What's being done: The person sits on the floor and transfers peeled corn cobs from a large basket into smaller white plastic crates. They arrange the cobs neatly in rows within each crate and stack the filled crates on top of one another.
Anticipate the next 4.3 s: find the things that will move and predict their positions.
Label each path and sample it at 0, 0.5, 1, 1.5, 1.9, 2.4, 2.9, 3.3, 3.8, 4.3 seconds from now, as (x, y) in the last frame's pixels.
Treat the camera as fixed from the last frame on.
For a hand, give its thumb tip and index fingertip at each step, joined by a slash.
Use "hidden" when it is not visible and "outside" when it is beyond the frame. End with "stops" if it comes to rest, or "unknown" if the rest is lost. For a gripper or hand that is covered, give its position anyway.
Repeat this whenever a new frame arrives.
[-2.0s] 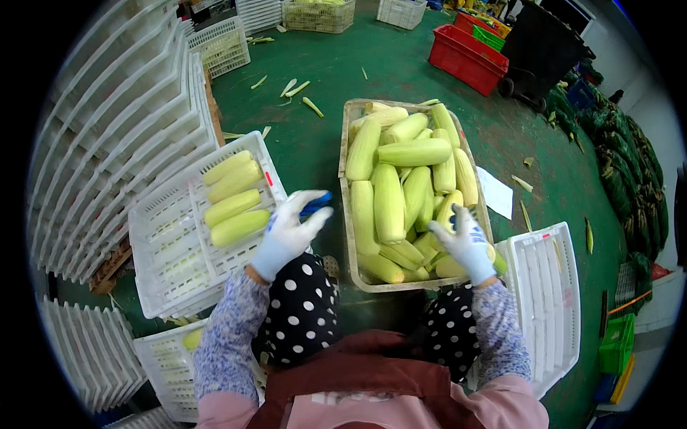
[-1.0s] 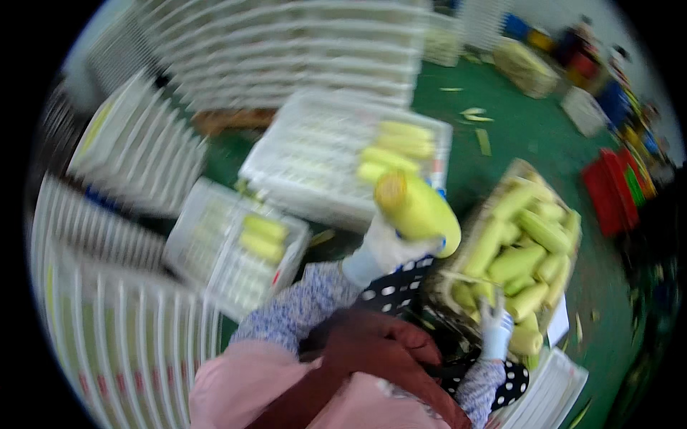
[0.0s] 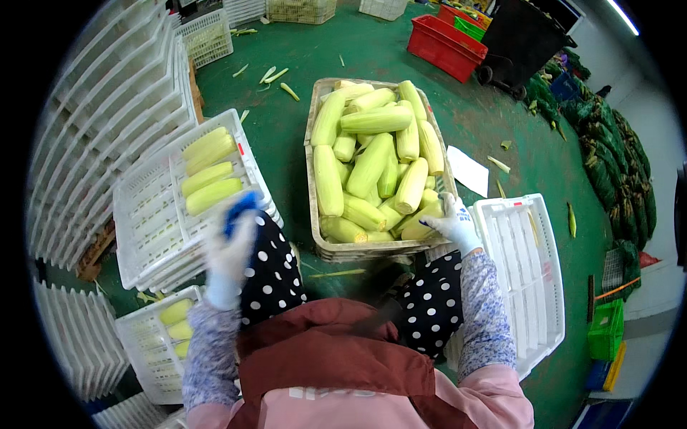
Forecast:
pale yellow corn cob: (423, 223) (360, 211) (197, 223) (214, 218) stops
pale yellow corn cob: (412, 186) (412, 186) (355, 170) (159, 208) (138, 189) stops
light green corn cob: (327, 119) (327, 119) (327, 119) (327, 119) (327, 119) (326, 114) (180, 156) (131, 209) (139, 206) (139, 206)
green corn cob: (377, 120) (377, 120) (377, 120) (377, 120) (377, 120) (360, 119) (294, 136) (170, 188) (141, 223) (141, 223)
left hand: (247, 220)/(246, 205) (363, 210)/(367, 203) (189, 215)/(200, 214) (148, 197)/(159, 195) (190, 134)/(202, 133) (333, 133)/(311, 110) (187, 165)/(171, 152) (132, 203)/(121, 190) (152, 228)/(142, 218) (276, 161)/(267, 151)
right hand: (428, 221)/(447, 195) (404, 200)/(430, 185) (365, 188)/(378, 161) (218, 203)/(213, 162) (358, 145)/(368, 134) (370, 138)/(381, 114) (299, 126)/(284, 134) (175, 202)/(170, 171) (173, 216)/(176, 204) (309, 184)/(336, 167)

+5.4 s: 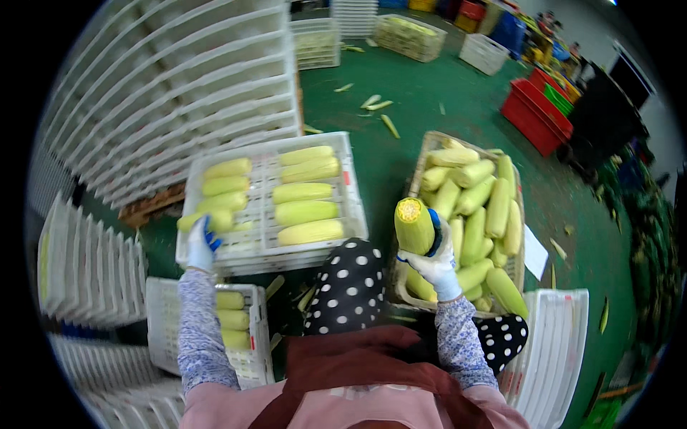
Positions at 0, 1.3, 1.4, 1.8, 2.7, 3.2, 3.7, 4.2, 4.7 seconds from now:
light green corn cob: (206, 221) (226, 224) stops
green corn cob: (414, 226) (227, 354) stops
green corn cob: (507, 292) (507, 292) (499, 288) (502, 301) (228, 351) (227, 368) stops
light green corn cob: (453, 275) (453, 275) (453, 275) hidden hidden hidden (428, 266) (469, 282) (242, 252)
left hand: (206, 220)/(210, 216) (213, 321)/(209, 317) (227, 284)/(225, 276) (467, 303)/(497, 275) (245, 363)/(216, 342) (235, 369)/(221, 356) (271, 268)/(268, 254) (450, 298)/(461, 256) (243, 260)/(249, 242)
right hand: (400, 256)/(428, 215) (519, 288)/(536, 268) (499, 305)/(516, 279) (499, 283)/(497, 264) (422, 218)/(408, 220) (496, 239)/(483, 237) (436, 287)/(452, 266) (513, 263)/(484, 276) (478, 241)/(463, 246)

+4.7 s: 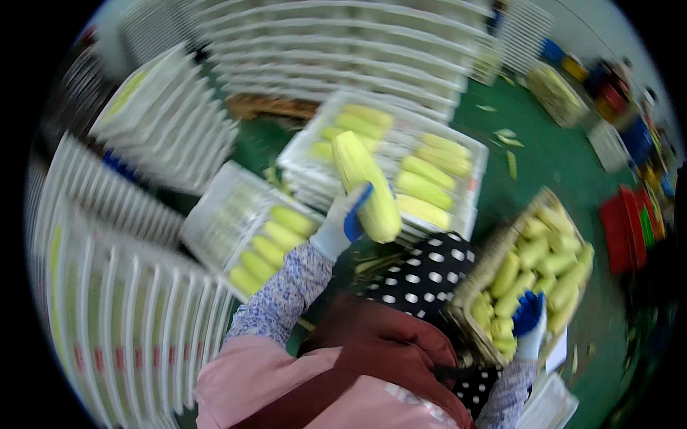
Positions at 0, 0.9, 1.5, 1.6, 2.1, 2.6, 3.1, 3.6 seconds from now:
light green corn cob: (365, 187) (239, 192) stops
large light green corn cob: (503, 270) (503, 270) (508, 273) (507, 288) (494, 268) (478, 227) (347, 168) (352, 177)
light green corn cob: (535, 291) (535, 291) (535, 291) (535, 291) (525, 288) (502, 234) hidden hidden
left hand: (361, 195)/(370, 183) (311, 160)/(307, 151) (495, 284)/(499, 262) (503, 298)/(506, 282) (500, 265)/(501, 271) (471, 212)/(484, 215) (338, 161)/(349, 153) (342, 165)/(358, 167)
right hand: (539, 295)/(525, 293) (514, 316)/(514, 321) (505, 273)/(513, 273) (522, 289)/(526, 283) (518, 298)/(529, 294) (494, 256)/(502, 242) (402, 196)/(405, 181) (489, 228)/(482, 222)

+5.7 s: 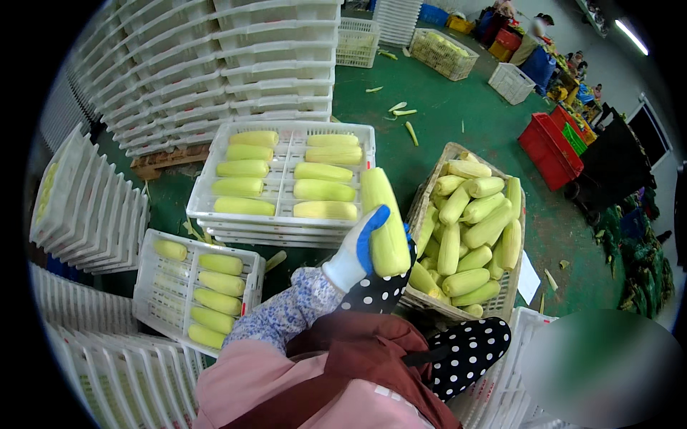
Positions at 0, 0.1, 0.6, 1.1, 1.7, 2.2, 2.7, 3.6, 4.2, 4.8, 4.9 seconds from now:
large light green corn cob: (384, 221) (379, 227) (243, 255) (245, 223) (231, 213) (222, 210) (311, 204) (292, 205) stops
white plastic crate: hidden (629, 285) (305, 143) (283, 165) (283, 172) (282, 166) stops
light green corn cob: hidden hidden hidden hidden hidden hidden (459, 279) (430, 193) (320, 178) stops
light green corn cob: (454, 205) (454, 205) (454, 205) (454, 205) (454, 205) (454, 205) (454, 205) (471, 181) (326, 137) (321, 157) (321, 157)
left hand: (379, 212)/(395, 214) (371, 218)/(389, 219) (215, 252)/(235, 241) (222, 214)/(234, 208) (216, 199)/(220, 195) (231, 193)/(224, 187) (332, 197)/(334, 175) (443, 189)/(435, 183) (322, 164)/(331, 162) (467, 188)/(463, 178) (482, 197)/(469, 181)
right hand: (626, 378)/(633, 367) (622, 348)/(631, 338) (318, 185)/(325, 175) (367, 163)/(386, 147) (380, 191)/(392, 178) (368, 186)/(382, 177) (466, 227)/(463, 233) (468, 171)/(494, 176) (348, 158)/(336, 127) (482, 224)/(499, 240) (475, 220)/(491, 238)

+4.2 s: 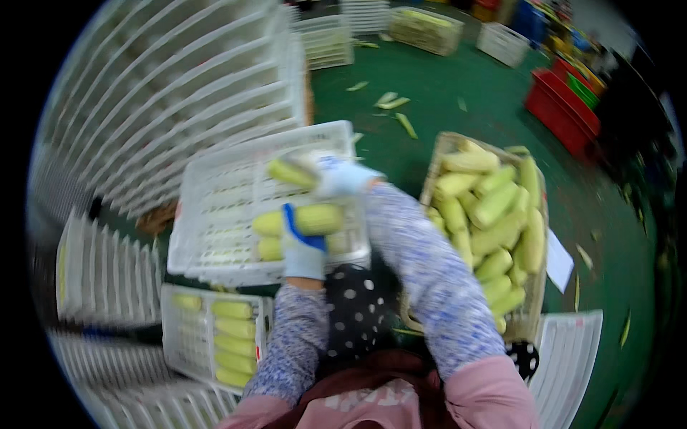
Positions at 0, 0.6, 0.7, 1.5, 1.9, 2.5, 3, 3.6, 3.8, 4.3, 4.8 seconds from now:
light green corn cob: (295, 174) (299, 195) stops
green corn cob: (495, 204) (495, 204) (495, 205) (331, 198) (296, 169) (304, 172) stops
yellow-green corn cob: (498, 234) (501, 233) (505, 224) (338, 161) (300, 150) stops
light green corn cob: (462, 260) (462, 260) (462, 260) (462, 260) (462, 260) (463, 257) (453, 235) (272, 192) (231, 172) (224, 173) (224, 173)
light green corn cob: hidden (518, 212) (518, 212) (518, 212) (518, 212) (518, 212) (523, 212) (283, 195) (217, 193) stops
pale yellow corn cob: (531, 240) (531, 240) (531, 240) (531, 240) (531, 240) (531, 240) (531, 240) (531, 240) (531, 240) (521, 239) (462, 225)
left hand: (295, 208)/(307, 201) (467, 201)/(462, 187) (491, 201)/(474, 182) (331, 195)/(349, 191) (330, 175)/(341, 172) (447, 245)/(440, 243) (443, 221)/(454, 222) (242, 200)/(262, 179) (208, 168)/(223, 161) (320, 175)/(330, 156) (464, 222)/(471, 225)
right hand: (321, 194)/(301, 162) (497, 227)/(520, 240) (489, 222)/(511, 237) (334, 173)/(330, 140) (321, 154)/(323, 144) (458, 257)/(467, 256) (500, 224)/(508, 230) (303, 206)/(298, 190) (327, 207)/(327, 192) (518, 256)/(537, 256) (488, 243)/(492, 219)

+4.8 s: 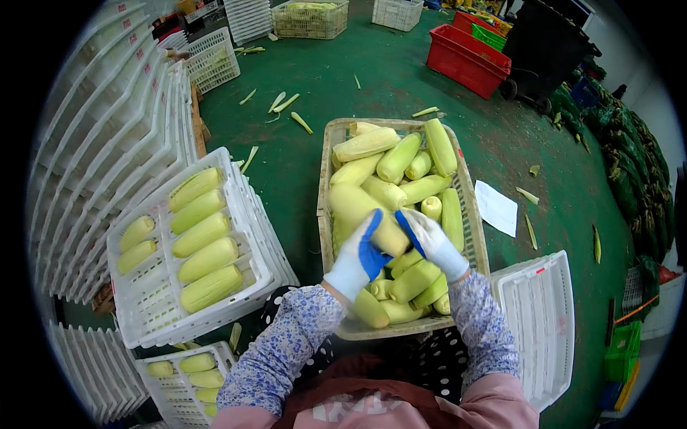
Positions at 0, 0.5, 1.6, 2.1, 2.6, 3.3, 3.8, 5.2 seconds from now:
white plastic crate: (535, 327) (535, 327) (535, 327) (535, 327) (535, 327) (535, 327) (537, 312) (632, 268)
pale yellow corn cob: (368, 219) (309, 211) (145, 299) stops
pale yellow corn cob: (366, 144) (369, 137) (139, 274) stops
green corn cob: (414, 281) (414, 281) (414, 281) (414, 281) (430, 275) (218, 333) (146, 331) (141, 368)
left hand: (367, 217)/(380, 214) (321, 215)/(324, 203) (146, 293)/(150, 287) (252, 268)/(261, 242) (360, 245)/(364, 241) (268, 316)/(244, 253) (150, 310)/(144, 286) (410, 348)/(422, 322)
right hand: (405, 228)/(402, 202) (358, 157)/(348, 142) (180, 225)/(183, 225) (481, 218)/(481, 217) (412, 299)/(396, 271) (489, 282)/(503, 262) (505, 331)/(515, 325) (627, 276)/(631, 263)

